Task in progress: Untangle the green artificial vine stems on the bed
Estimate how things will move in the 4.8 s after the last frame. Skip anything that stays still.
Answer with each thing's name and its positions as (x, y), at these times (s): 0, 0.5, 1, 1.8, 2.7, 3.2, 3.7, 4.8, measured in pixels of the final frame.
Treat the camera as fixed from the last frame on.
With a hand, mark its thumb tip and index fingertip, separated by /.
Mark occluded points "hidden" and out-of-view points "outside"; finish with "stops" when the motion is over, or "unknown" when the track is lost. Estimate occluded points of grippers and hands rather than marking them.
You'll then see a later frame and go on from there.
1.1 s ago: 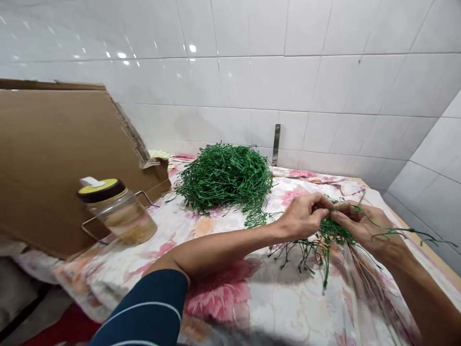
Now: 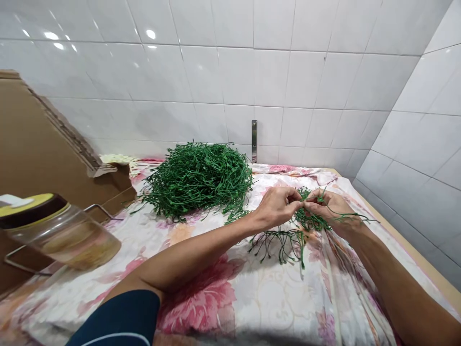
green artificial vine stem: (305, 201) (305, 199) (303, 199) (301, 199) (295, 198) (282, 180) (303, 193) (293, 202)
left hand: (304, 204)/(303, 207) (305, 203)/(298, 209) (303, 202)/(294, 207) (300, 198)/(294, 207) (295, 199)/(289, 203) (289, 184)/(280, 190) (305, 195)/(298, 199) (294, 199)/(291, 203)
right hand: (306, 205)/(310, 203) (305, 201)/(311, 200) (305, 203)/(309, 203) (302, 202)/(311, 202) (297, 204)/(308, 209) (324, 186)/(325, 185) (304, 195)/(300, 197) (297, 207)/(295, 213)

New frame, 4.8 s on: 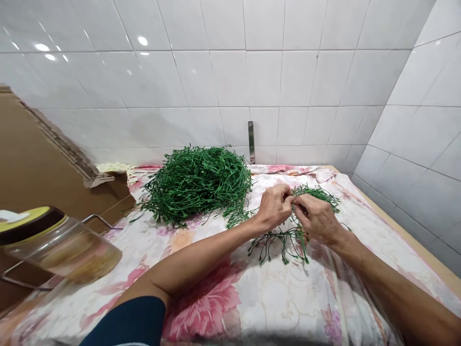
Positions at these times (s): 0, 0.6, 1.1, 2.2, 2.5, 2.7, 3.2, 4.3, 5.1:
green artificial vine stem: (292, 201) (300, 195) (305, 191) (277, 174) (280, 174) (287, 185) (295, 190) (298, 191) (294, 188)
left hand: (293, 198)/(290, 202) (301, 195)/(294, 200) (304, 193)/(298, 200) (282, 172)/(279, 176) (288, 177)/(280, 181) (298, 183)/(285, 187) (302, 188)/(292, 186) (304, 194)/(300, 195) (302, 190)/(291, 200)
right hand: (296, 206)/(295, 212) (302, 199)/(302, 206) (312, 192)/(311, 194) (307, 201)/(307, 196) (311, 191)/(307, 184) (295, 203)/(295, 193) (298, 201)/(301, 204) (304, 196)/(305, 198) (308, 197)/(310, 199)

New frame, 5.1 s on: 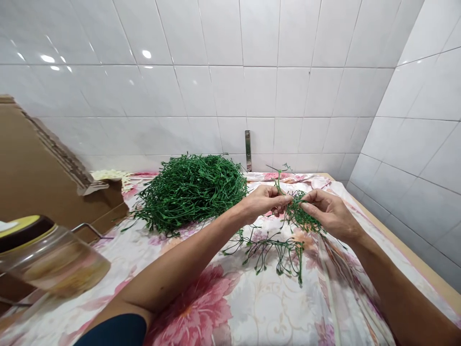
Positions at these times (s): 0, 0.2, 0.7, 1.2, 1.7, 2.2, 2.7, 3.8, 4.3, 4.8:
green artificial vine stem: (288, 196) (286, 193) (279, 201) (295, 205) (288, 198) (292, 197) (291, 198) (292, 206) (302, 202) (299, 204)
left hand: (295, 198)/(285, 208) (295, 193)/(285, 208) (281, 209)/(263, 216) (294, 211)/(290, 215) (291, 199)/(285, 203) (296, 198)/(290, 200) (295, 200)/(287, 202) (294, 208)/(291, 209) (301, 200)/(300, 203) (296, 202)/(296, 204)
right hand: (302, 205)/(304, 207) (303, 202)/(304, 203) (311, 195)/(309, 192) (304, 201)/(301, 201) (314, 194)/(314, 191) (299, 205)/(293, 201) (298, 203)/(292, 201) (296, 210)/(296, 213) (303, 206)/(302, 210) (301, 205)/(300, 212)

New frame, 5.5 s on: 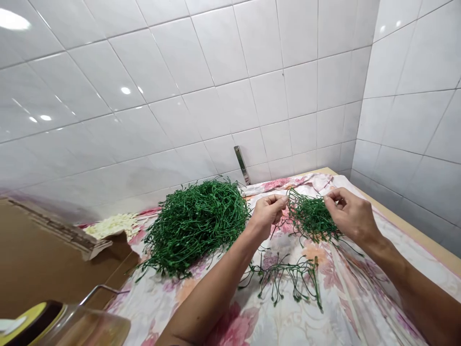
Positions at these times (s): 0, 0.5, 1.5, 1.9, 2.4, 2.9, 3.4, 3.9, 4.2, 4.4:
green artificial vine stem: (287, 200) (294, 205) (298, 213) (283, 207) (286, 203) (299, 209) (303, 216) stops
left hand: (292, 197)/(283, 206) (298, 203)/(290, 210) (303, 207)/(294, 217) (288, 198)/(281, 204) (290, 202)/(285, 206) (302, 215)/(298, 216) (300, 221)/(303, 221) (303, 219)/(301, 223) (301, 222)/(306, 224) (304, 221)/(306, 227)
right hand: (328, 200)/(327, 203) (309, 212)/(305, 208) (305, 214)/(305, 220) (288, 238)/(285, 241) (322, 205)/(320, 204) (310, 209)/(305, 207) (311, 215)/(312, 220) (308, 217)/(310, 217) (308, 219)/(310, 216) (308, 221)/(309, 217)

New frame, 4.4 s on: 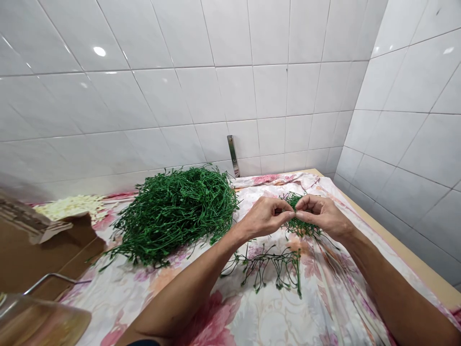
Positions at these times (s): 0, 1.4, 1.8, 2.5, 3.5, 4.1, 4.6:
green artificial vine stem: (295, 212) (282, 201) (290, 203) (292, 209) stops
left hand: (294, 215)/(294, 221) (287, 199)/(282, 207) (294, 200)/(290, 206) (291, 211)/(290, 212) (287, 210)/(293, 210) (292, 210)/(297, 210) (290, 214)/(296, 216)
right hand: (298, 214)/(298, 211) (309, 203)/(308, 201) (294, 207)/(292, 206) (296, 208)/(297, 210) (295, 209)/(296, 210) stops

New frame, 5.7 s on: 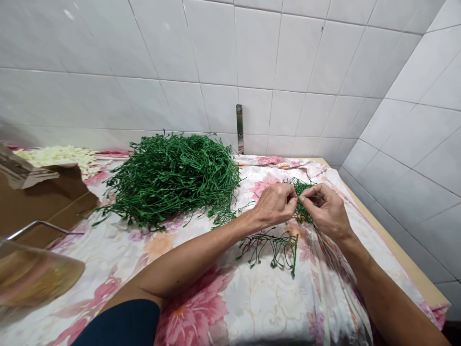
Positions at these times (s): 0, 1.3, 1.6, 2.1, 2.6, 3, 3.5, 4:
green artificial vine stem: (298, 198) (292, 194) (293, 196) (293, 199) (292, 201) (291, 199) (287, 204) (281, 182)
left hand: (291, 200)/(293, 203) (298, 192)/(291, 195) (296, 198)/(292, 196) (294, 200)/(291, 199) (290, 200)/(289, 201) (287, 197)/(289, 198) (281, 194)/(283, 191) (288, 180)/(281, 185)
right hand: (301, 198)/(305, 197) (294, 199)/(293, 194) (296, 199)/(296, 195) (295, 198)/(297, 199) (298, 201)/(302, 204) (298, 200)/(305, 205) (296, 206)/(300, 212) (308, 191)/(306, 186)

